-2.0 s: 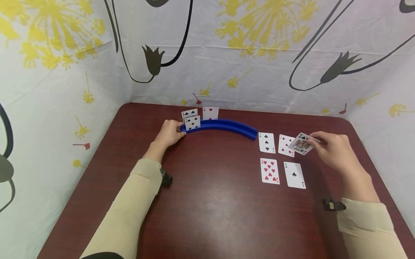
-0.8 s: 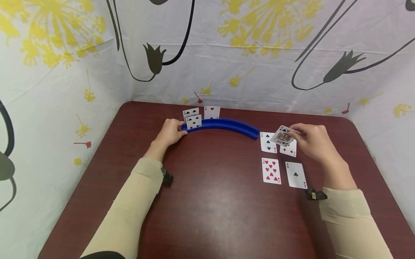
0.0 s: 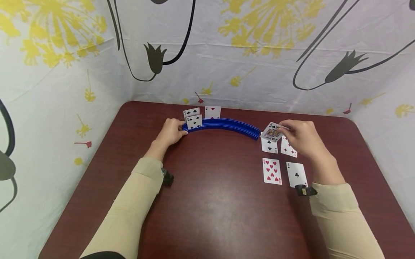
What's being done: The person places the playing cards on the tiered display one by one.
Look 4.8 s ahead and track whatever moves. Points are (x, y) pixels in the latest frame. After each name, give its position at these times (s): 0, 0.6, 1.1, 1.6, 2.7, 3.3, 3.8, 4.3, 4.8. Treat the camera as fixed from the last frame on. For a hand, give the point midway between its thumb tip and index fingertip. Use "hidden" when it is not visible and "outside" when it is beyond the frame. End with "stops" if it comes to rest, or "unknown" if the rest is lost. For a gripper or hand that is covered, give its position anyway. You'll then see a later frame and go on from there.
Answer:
king of clubs card: (272, 132) (263, 129) (255, 126) (250, 125) (235, 123) (228, 121) (221, 120) (215, 120) (213, 120)
right hand: (283, 127) (273, 124) (264, 120) (258, 120) (242, 117) (234, 116) (227, 115) (221, 115) (219, 115)

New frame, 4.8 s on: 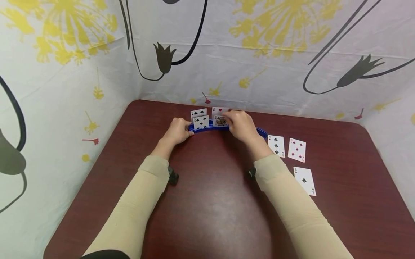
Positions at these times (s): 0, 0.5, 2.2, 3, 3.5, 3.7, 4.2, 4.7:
right hand: (227, 116) (227, 117) (263, 124) (279, 127) (286, 129) (289, 130) (296, 134) (299, 140)

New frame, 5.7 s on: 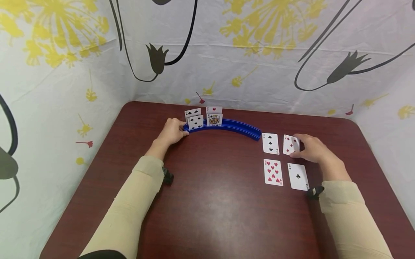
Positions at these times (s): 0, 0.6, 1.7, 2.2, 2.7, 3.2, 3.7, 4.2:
five of diamonds card: (291, 145) (294, 144) (295, 137) (292, 130) (288, 126) (281, 123) (274, 121) (269, 120)
right hand: (297, 145) (300, 142) (306, 131) (302, 125) (298, 121) (291, 118) (285, 116) (279, 115)

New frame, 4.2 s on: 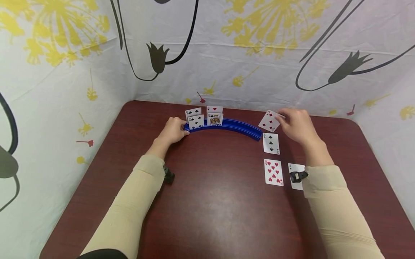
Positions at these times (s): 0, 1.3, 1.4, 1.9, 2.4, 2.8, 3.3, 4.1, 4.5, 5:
five of diamonds card: (270, 121) (253, 117) (252, 117) (246, 115) (240, 113) (237, 114) stops
right hand: (280, 115) (260, 111) (259, 110) (253, 109) (247, 108) (244, 108) (242, 108) (250, 110) (257, 114) (265, 117)

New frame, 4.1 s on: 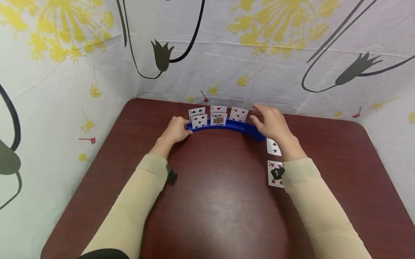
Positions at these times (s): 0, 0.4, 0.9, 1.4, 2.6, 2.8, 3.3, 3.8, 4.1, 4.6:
right hand: (255, 111) (262, 114) (270, 118) (280, 123) (293, 137) (294, 140) (298, 145) (301, 150) (302, 156) (304, 164)

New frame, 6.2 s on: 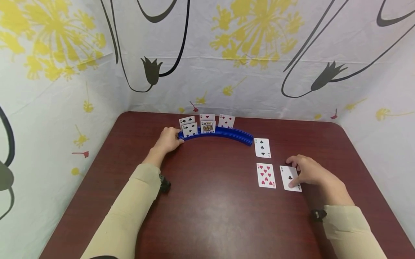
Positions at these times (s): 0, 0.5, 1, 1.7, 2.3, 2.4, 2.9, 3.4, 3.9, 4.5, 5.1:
ace of clubs card: (290, 178) (292, 179) (293, 176) (293, 156) (289, 149) (288, 148) (284, 144) (277, 143) (269, 139) (262, 137) (255, 136)
right hand: (291, 175) (293, 177) (296, 173) (298, 154) (294, 148) (293, 147) (288, 142) (281, 140) (275, 135) (269, 133) (262, 132)

